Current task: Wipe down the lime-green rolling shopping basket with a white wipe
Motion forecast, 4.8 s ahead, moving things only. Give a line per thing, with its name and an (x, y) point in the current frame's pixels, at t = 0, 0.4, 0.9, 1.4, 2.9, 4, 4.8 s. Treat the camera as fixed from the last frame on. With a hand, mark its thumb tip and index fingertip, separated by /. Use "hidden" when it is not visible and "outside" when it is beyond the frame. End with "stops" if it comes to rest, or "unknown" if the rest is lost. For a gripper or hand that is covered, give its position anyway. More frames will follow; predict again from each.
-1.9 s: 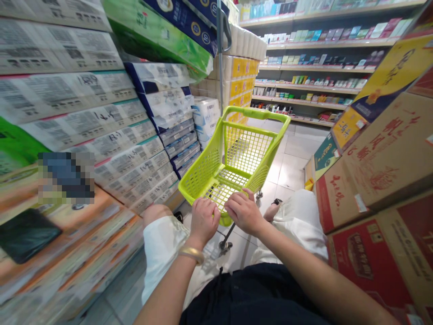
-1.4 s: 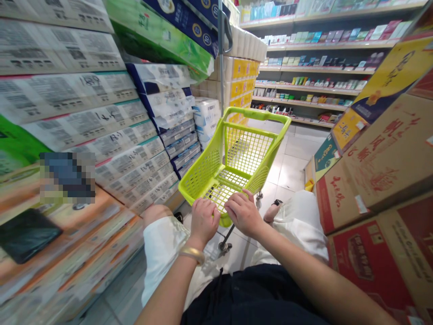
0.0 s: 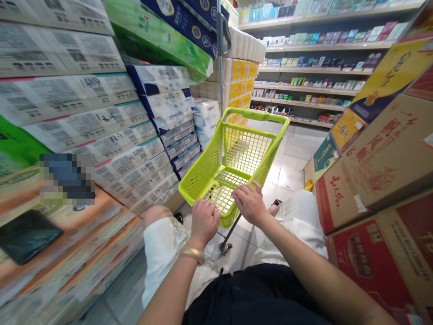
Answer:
white wipe: hidden hidden hidden hidden hidden (217, 194) (247, 179)
left hand: (215, 208)/(216, 216) (214, 208)/(216, 216) (214, 208)/(215, 217) (213, 208)/(215, 217) (213, 209)/(214, 217) (213, 203)/(215, 203) (210, 207)/(208, 211)
right hand: (233, 195)/(232, 198) (225, 206)/(224, 210) (228, 201)/(227, 204) (237, 185)/(236, 191) (240, 184)/(239, 188) (218, 196)/(216, 196) (245, 178)/(241, 178)

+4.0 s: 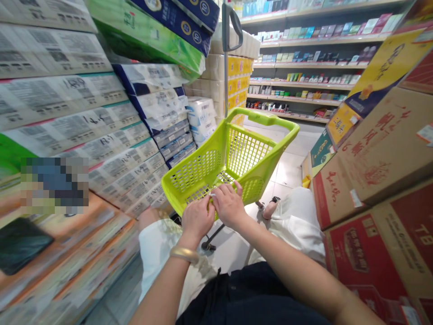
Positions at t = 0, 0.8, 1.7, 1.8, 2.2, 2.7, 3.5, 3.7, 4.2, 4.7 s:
white wipe: (212, 195) (242, 178) (232, 182) (219, 192) (229, 187) (221, 192) (231, 185) (219, 194) (232, 183) (220, 189)
left hand: (209, 204)/(210, 204) (205, 208)/(204, 213) (205, 209)/(203, 212) (204, 209)/(202, 211) (205, 208)/(203, 211) (204, 209)/(203, 212) (205, 209)/(203, 212) (204, 209)/(203, 211) (203, 208)/(201, 212) (199, 207)/(199, 211)
right hand: (213, 197)/(211, 197) (240, 177)/(236, 178) (231, 184)/(227, 184) (222, 192)/(218, 191) (231, 189)/(224, 185) (225, 194)/(218, 191) (233, 188)/(226, 186) (222, 196)/(215, 193) (233, 187)/(226, 184) (223, 192)/(216, 190)

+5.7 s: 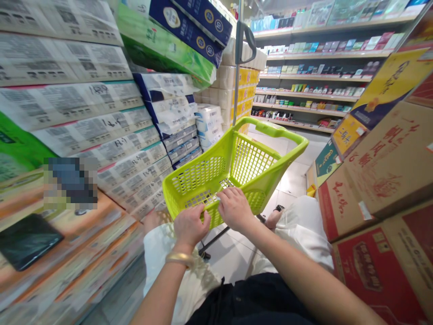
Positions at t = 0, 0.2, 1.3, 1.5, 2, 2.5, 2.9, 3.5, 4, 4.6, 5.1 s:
lime-green rolling shopping basket: (231, 173) (231, 173) (231, 174) (232, 173) (232, 175) (233, 175) (232, 173) (231, 175) (231, 175) (235, 176) (240, 176)
white wipe: (219, 197) (228, 192) (222, 195) (238, 184) (244, 182) (235, 186) (234, 184) (244, 182) (262, 175) (267, 175) (257, 181)
left hand: (204, 211)/(204, 214) (204, 212)/(204, 215) (203, 209)/(202, 212) (201, 207)/(199, 212) (196, 206)/(196, 209) (196, 206)/(196, 209) (211, 202)/(212, 187) (225, 208)/(230, 189) (219, 208)/(226, 191) (223, 208)/(231, 190) (220, 204)/(229, 189)
right hand: (222, 200)/(218, 197) (230, 194)/(226, 192) (225, 198)/(220, 194) (240, 188)/(233, 184) (245, 185)/(239, 182) (238, 189)/(232, 186) (236, 188)/(232, 186) (245, 184)/(240, 181) (262, 178)/(255, 174) (267, 177)/(260, 173) (259, 184)/(252, 179)

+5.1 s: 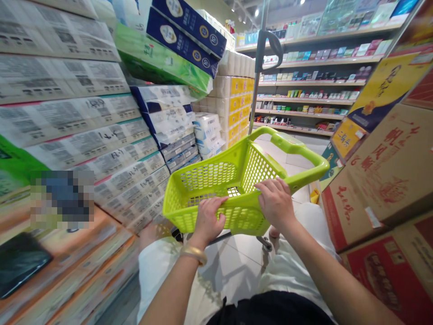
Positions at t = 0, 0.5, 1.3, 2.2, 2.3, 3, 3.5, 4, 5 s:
white wipe: (258, 190) (241, 197) (257, 195) (238, 199) (228, 203) (233, 201) (250, 197) (258, 197) (294, 183)
left hand: (220, 215)/(229, 199) (219, 215)/(229, 201) (217, 215)/(226, 203) (218, 216)/(226, 205) (217, 216)/(225, 205) stops
right hand: (260, 193)/(253, 187) (247, 201)/(239, 195) (260, 199)/(252, 194) (242, 202)/(236, 200) (234, 204)/(228, 203) (238, 204)/(233, 203) (253, 201)/(245, 198) (264, 198)/(256, 195) (299, 183)/(289, 181)

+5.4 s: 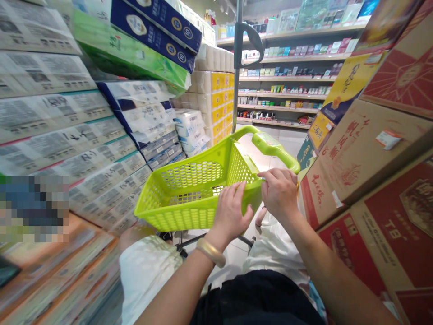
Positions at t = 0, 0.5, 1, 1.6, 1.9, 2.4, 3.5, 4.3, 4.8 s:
white wipe: (262, 179) (260, 183) (264, 185) (262, 187) (279, 182) (278, 184) (260, 188) (242, 212) (253, 195)
left hand: (247, 207)/(246, 183) (250, 209)/(251, 187) (231, 203)/(234, 192) (248, 211)/(253, 185) (251, 211)/(257, 189) (241, 211)/(245, 199) (251, 221)/(242, 220) (247, 220)/(238, 217) (242, 220)/(236, 220)
right hand: (264, 179)/(257, 177) (262, 185)/(255, 182) (269, 187)/(257, 183) (268, 189)/(257, 183) (279, 183)/(270, 178) (278, 185)/(267, 184) (259, 193)/(250, 185) (244, 211)/(233, 201) (256, 196)/(247, 188)

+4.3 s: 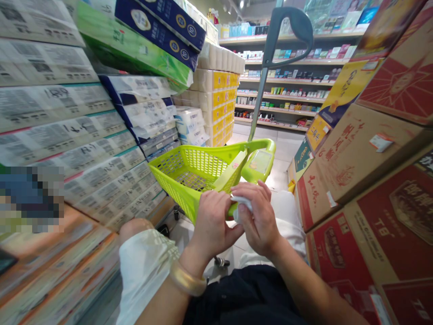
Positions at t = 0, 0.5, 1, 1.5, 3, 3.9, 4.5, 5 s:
white wipe: (242, 206) (253, 190) (262, 168) (260, 171) hidden (235, 181) (231, 174) (236, 179)
left hand: (246, 215)/(238, 212) (241, 215)/(235, 214) (240, 216)/(234, 216) (240, 217)/(233, 218) (239, 217)/(232, 217) (235, 217)/(228, 216) (237, 214)/(231, 214) (240, 218)/(232, 218)
right hand: (243, 206)/(233, 195) (255, 192)/(246, 184) (262, 169)/(255, 163) (259, 173)/(252, 167) unknown

